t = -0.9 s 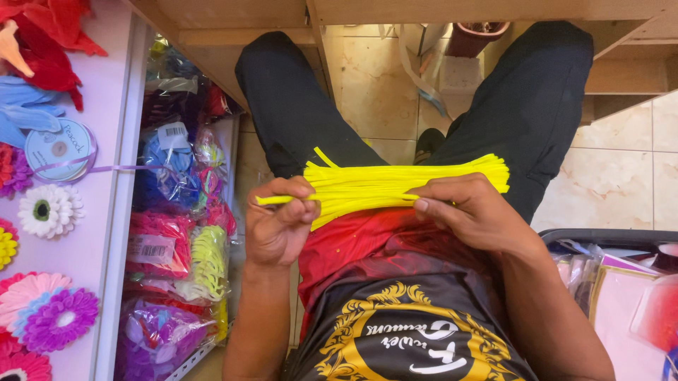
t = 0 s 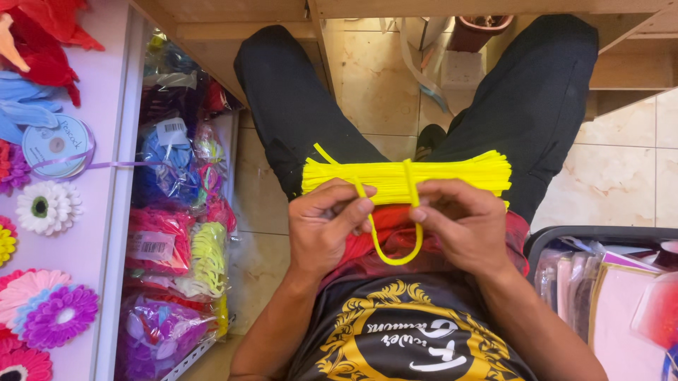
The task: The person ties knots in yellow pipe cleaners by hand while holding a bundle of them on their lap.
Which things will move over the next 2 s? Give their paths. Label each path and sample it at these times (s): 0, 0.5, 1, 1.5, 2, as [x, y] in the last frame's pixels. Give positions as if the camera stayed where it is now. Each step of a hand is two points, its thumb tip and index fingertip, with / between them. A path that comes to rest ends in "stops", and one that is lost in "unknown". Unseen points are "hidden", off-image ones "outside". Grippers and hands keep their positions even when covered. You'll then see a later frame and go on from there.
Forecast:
single yellow pipe cleaner: [396, 261] [401, 271] [384, 222] [366, 211] [366, 210]
left hand: [372, 203]/[370, 202] [391, 205]/[389, 205] [355, 187]/[358, 193] [342, 179]/[346, 178] [343, 179]/[347, 177]
right hand: [410, 213]/[417, 188] [389, 225]/[388, 215] [399, 219]/[364, 227] [395, 233]/[384, 249] [392, 238]/[385, 246]

